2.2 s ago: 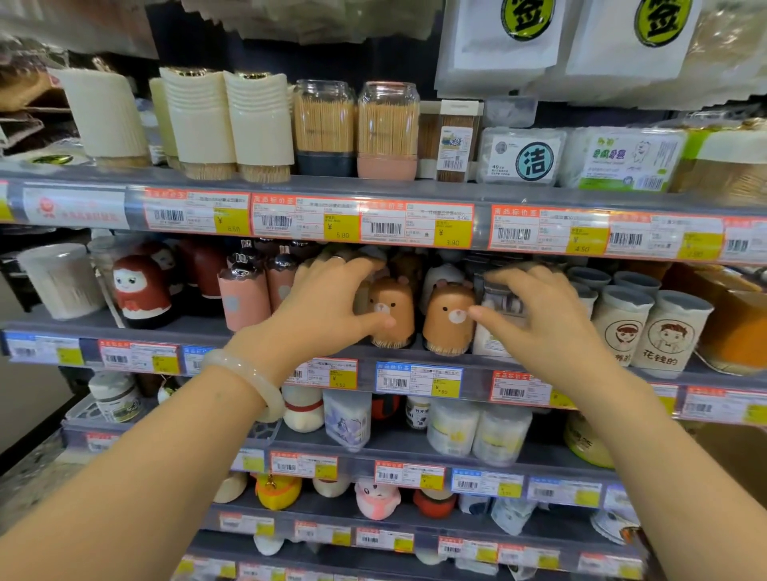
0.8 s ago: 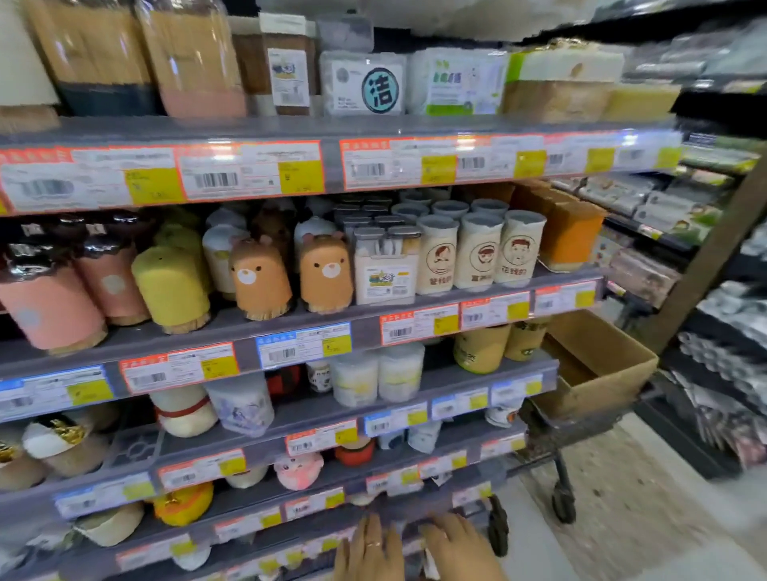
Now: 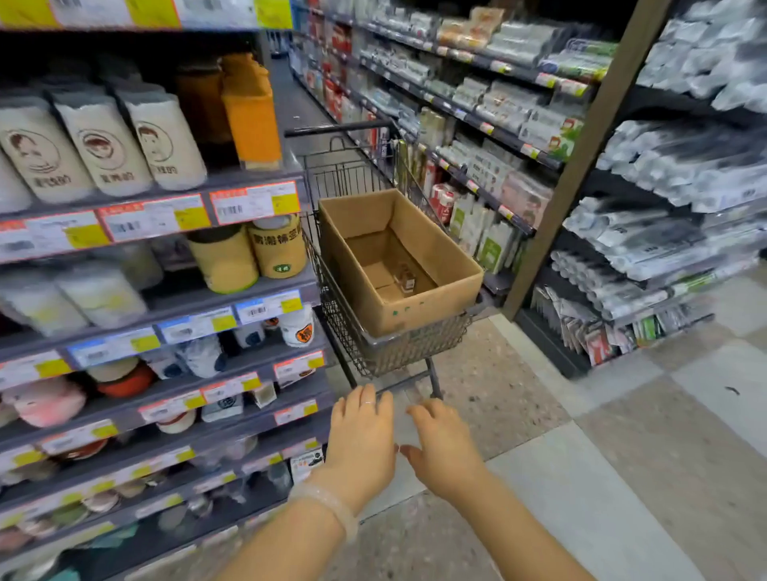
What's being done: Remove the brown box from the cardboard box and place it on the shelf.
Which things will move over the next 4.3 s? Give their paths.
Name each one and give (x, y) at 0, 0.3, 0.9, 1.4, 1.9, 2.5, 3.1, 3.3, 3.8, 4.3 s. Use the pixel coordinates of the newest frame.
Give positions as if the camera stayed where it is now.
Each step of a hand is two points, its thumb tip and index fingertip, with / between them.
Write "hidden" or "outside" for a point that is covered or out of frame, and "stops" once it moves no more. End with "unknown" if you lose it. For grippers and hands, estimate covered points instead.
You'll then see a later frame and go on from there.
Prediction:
clear box of brown toothpicks with white lid: (401, 274) (401, 274) (401, 274) (401, 274) (401, 274) (401, 274) (366, 270) (367, 274) (363, 266) (374, 222)
clear box of brown toothpicks with white lid: (407, 284) (407, 284) (407, 284) (407, 284) (407, 284) (407, 284) (400, 281) (400, 280) (388, 265) (389, 221)
left hand: (400, 432)/(387, 378) (432, 398)/(426, 351) (421, 273)/(418, 247) (401, 250)/(390, 235) (388, 281)/(379, 275) (397, 281)/(397, 276) (375, 274)/(370, 272) (376, 276)/(370, 276) (375, 269)/(368, 270) (386, 231)/(379, 226)
right hand: (400, 435)/(405, 406) (431, 402)/(436, 377) (426, 271)/(428, 255) (405, 253)/(408, 245) (391, 285)/(405, 288) (397, 289)/(418, 297) (394, 287)/(408, 289) (390, 283)/(407, 284) (381, 275)/(390, 275) (385, 234)/(386, 234)

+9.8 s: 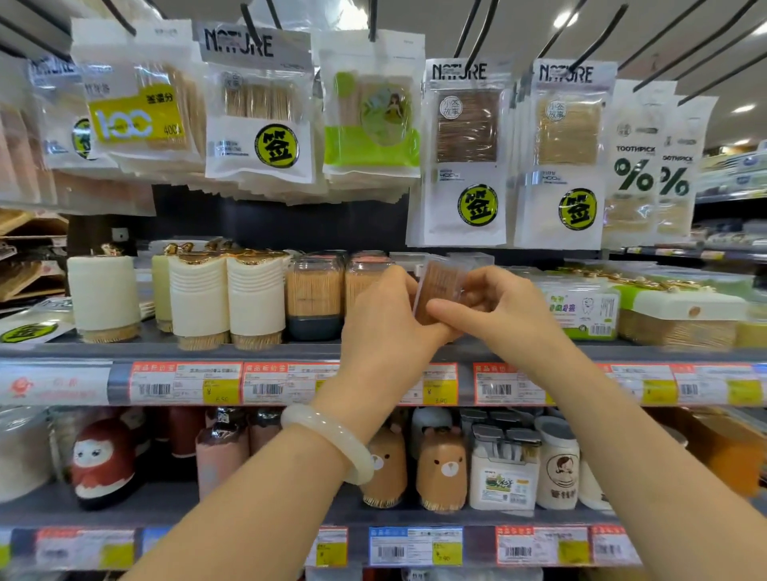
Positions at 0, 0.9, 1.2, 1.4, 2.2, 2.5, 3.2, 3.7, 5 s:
clear box of brown toothpicks with white lid: (439, 292) (442, 294) (442, 297) (445, 303) (441, 312) (441, 311) (435, 311) (445, 311) (478, 300)
left hand: (466, 316)/(428, 296) (461, 329)/(438, 296) (467, 332)/(431, 303) (447, 332)/(427, 301) (427, 325)/(441, 298) (428, 323)/(447, 299) (420, 324)/(440, 297) (436, 336)/(443, 291) (461, 338)/(438, 283)
right hand: (425, 302)/(445, 282) (446, 305)/(436, 281) (440, 311)/(447, 284) (447, 313)/(455, 285) (456, 337)/(445, 296) (454, 337)/(438, 301) (442, 336)/(428, 303) (442, 306)/(456, 239) (481, 322)/(475, 285)

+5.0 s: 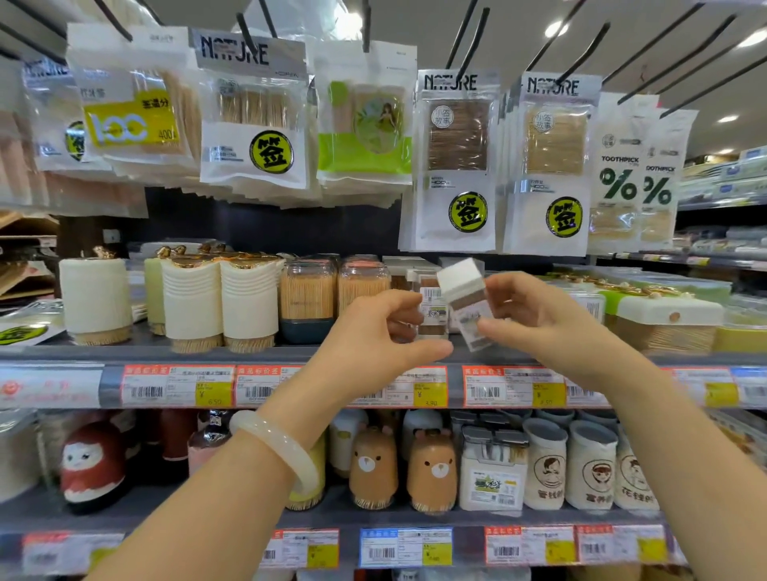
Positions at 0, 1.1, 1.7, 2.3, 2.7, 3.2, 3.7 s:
clear box of brown toothpicks with white lid: (469, 304) (391, 312) (397, 313) (404, 315) (409, 311) stops
clear box of brown toothpicks with white lid: (431, 307) (464, 307) (471, 308) (437, 309) (447, 310) stops
left hand: (452, 342)/(430, 287) (392, 301)/(381, 283) (400, 301)/(388, 280) (404, 303)/(402, 285) (411, 316)/(402, 297) (411, 312)/(399, 311) (409, 311)/(395, 319)
right hand: (472, 326)/(466, 290) (452, 303)/(475, 269) (473, 314)/(472, 266) (431, 325)/(434, 307) (440, 326)/(446, 308) (439, 326)/(439, 317) (437, 326)/(439, 314)

